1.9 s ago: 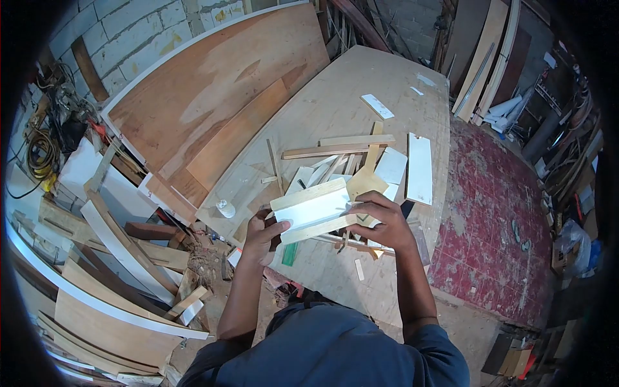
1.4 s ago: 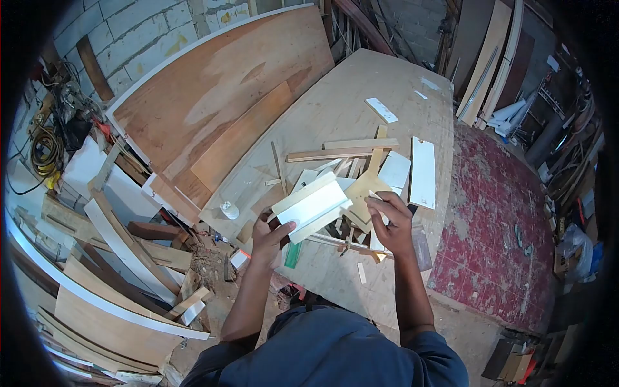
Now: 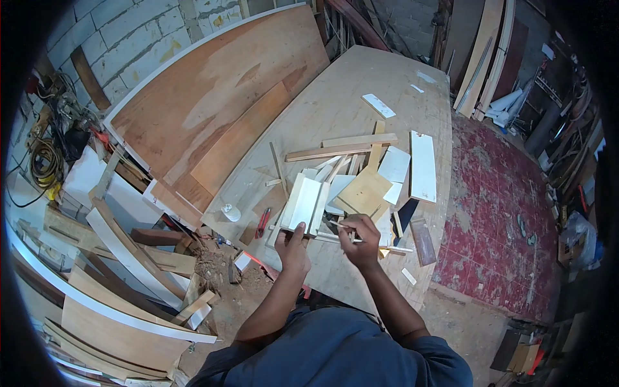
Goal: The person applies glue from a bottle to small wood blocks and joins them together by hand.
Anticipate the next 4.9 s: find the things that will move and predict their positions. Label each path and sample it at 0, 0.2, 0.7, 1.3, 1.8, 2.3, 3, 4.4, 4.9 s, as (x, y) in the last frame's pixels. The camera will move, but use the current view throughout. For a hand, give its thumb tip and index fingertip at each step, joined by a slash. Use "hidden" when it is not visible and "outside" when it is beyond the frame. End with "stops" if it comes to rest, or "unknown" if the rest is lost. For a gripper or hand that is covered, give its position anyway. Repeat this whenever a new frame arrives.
white panel with wooden side rails: (305, 204) (318, 209) (330, 233) (343, 227) (343, 226) (343, 224) (342, 223) (334, 231) (329, 228)
small piece of sandpaper: (338, 224) (347, 221) (379, 224) (341, 241) (329, 248) (330, 244) (338, 234) (334, 231) (328, 228)
left hand: (303, 225)/(296, 218) (304, 229)/(302, 224) (310, 242)/(307, 243) (325, 241)/(321, 239) (325, 241)/(322, 238) (326, 239)/(322, 237) (325, 237)/(321, 236) (311, 238)/(309, 237) (304, 237)/(304, 236)
right hand: (342, 229)/(344, 223) (355, 224)/(351, 217) (379, 224)/(379, 220) (352, 242)/(348, 238) (339, 250)/(332, 244) (345, 246)/(337, 241) (349, 239)/(342, 234) (401, 287)/(420, 282) outside

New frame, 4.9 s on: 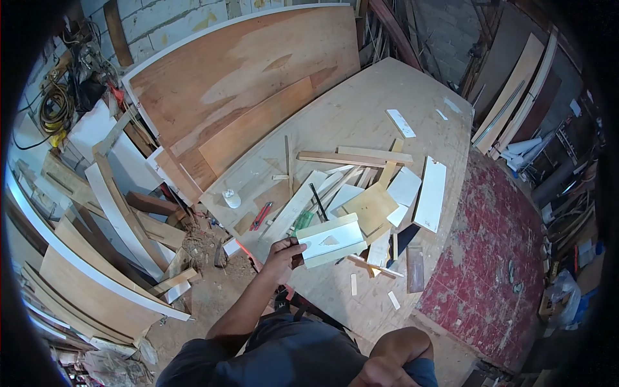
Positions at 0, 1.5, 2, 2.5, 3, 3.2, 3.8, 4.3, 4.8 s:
small piece of sandpaper: (330, 241) (326, 250) (319, 252) (318, 251) (323, 247) (319, 250) (385, 248) (379, 248) (370, 243)
left hand: (304, 244)/(304, 244) (308, 250)/(306, 246) (309, 250)/(309, 244) (311, 249)/(310, 243) (309, 248)/(308, 243) (310, 248)/(310, 243) (298, 245)/(300, 232) (304, 248)/(305, 240) (300, 246)/(300, 240)
right hand: outside (334, 255)/(332, 250) (332, 256)/(328, 251) (334, 255)/(330, 251) (333, 255)/(328, 252) (335, 253)/(331, 249) (397, 252)/(397, 246) (388, 255)/(385, 247) (382, 247)/(378, 240)

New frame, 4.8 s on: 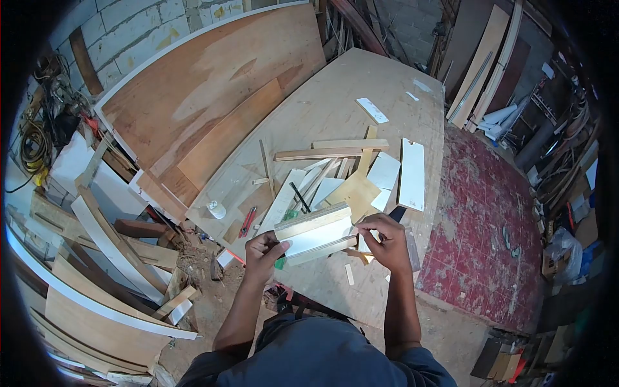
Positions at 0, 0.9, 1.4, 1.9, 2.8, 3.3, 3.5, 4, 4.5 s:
white panel with wooden side rails: (314, 234) (315, 233) (315, 231) (304, 224) (306, 225) (306, 222) (304, 217) (308, 212) (308, 211)
small piece of sandpaper: (354, 228) (356, 229) (355, 227) (362, 235) (351, 231) (351, 230) (349, 228) (349, 213) (343, 214)
left hand: (286, 243)/(285, 237) (286, 242)/(286, 233) (286, 240)/(286, 231) (277, 235)/(284, 223) (280, 236)/(285, 224) (280, 235)/(284, 221) (280, 233)/(285, 220) (286, 231)/(288, 221) (286, 229)/(289, 221)
right hand: (366, 231)/(361, 224) (368, 231)/(366, 225) (370, 230)/(365, 223) (371, 239)/(371, 231) (363, 236)/(363, 229) (361, 234)/(361, 228) (357, 234)/(358, 229) (355, 213)/(358, 214) (349, 216)/(351, 216)

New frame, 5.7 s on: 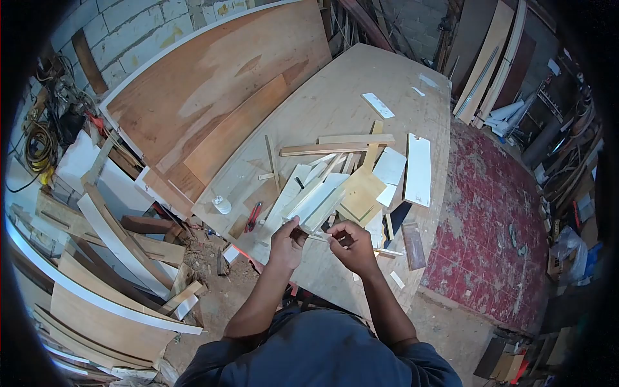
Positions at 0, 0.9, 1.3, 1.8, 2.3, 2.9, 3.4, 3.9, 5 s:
white panel with wooden side rails: (316, 204) (301, 205) (298, 205) (297, 205) (296, 207) (311, 209) (315, 210) (319, 207) (328, 268)
small piece of sandpaper: (320, 236) (315, 236) (315, 237) (317, 237) (316, 238) (320, 239) (325, 240) (325, 238) (361, 252)
left hand: (295, 217)/(298, 213) (300, 224)/(294, 220) (296, 224)/(290, 220) (294, 225)/(288, 222) (293, 228)/(287, 223) (295, 230)/(294, 224) (297, 230)/(296, 224) (302, 231)/(298, 223) (313, 262)/(314, 260)
right hand: (331, 239)/(331, 233) (324, 239)/(326, 234) (327, 237)/(329, 233) (328, 238)/(329, 233) (328, 239)/(328, 234) (330, 244)/(329, 237) (335, 239)/(334, 232) (336, 242)/(334, 235) (365, 265)/(363, 260)

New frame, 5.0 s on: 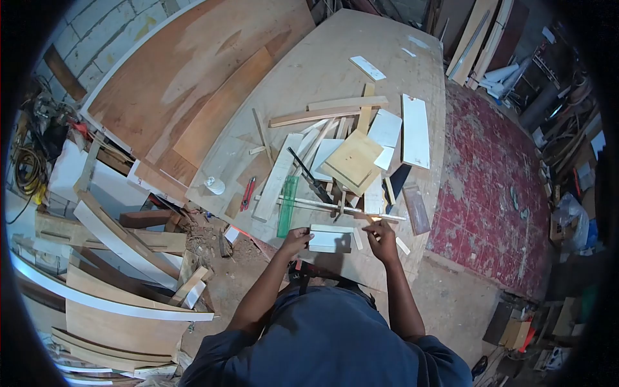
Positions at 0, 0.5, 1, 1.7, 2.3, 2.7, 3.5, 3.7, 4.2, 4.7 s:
small flat wood strip: (358, 239) (358, 239) (358, 239) (341, 237) (335, 254) (341, 254) (339, 255) (338, 253) (334, 255) (334, 254)
small piece of sandpaper: (363, 221) (353, 267) (359, 263) hidden hidden hidden hidden hidden hidden hidden
left hand: (313, 234)/(314, 232) (303, 236)/(303, 234) (290, 239)/(290, 240) (300, 234)/(301, 234) (326, 241)/(331, 240) (338, 244)/(343, 249) (326, 257)/(327, 251) (328, 260)/(328, 252) (326, 262)/(323, 252) (323, 262)/(321, 252)
right hand: (368, 233)/(365, 229) (363, 258)/(363, 257) (367, 251)/(369, 251) (350, 240)/(352, 239) (342, 254)/(343, 254) (357, 251)/(358, 248) (352, 250)/(352, 248) (352, 249)/(351, 247) (348, 256)/(346, 249) (346, 255)/(346, 247)

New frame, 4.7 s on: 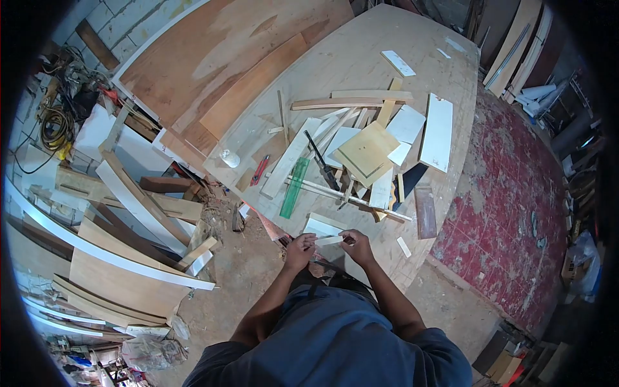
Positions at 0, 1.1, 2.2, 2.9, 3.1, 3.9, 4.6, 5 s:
small flat wood strip: (329, 241) (310, 228) (311, 222) (310, 223) (311, 222) (310, 222) stops
left hand: (316, 247)/(315, 236) (312, 219)/(309, 216) (307, 223)/(306, 222) (306, 223)/(306, 222) (306, 223)/(306, 223) (306, 221)/(302, 214) (250, 181)/(236, 174) (238, 160)/(222, 155)
right hand: (340, 243)/(341, 235) (314, 228)/(313, 231) (311, 225)/(315, 226) (312, 224)/(315, 225) (312, 225)/(315, 227) (314, 223)/(322, 226) (325, 221)/(332, 228) (344, 234)/(345, 244)

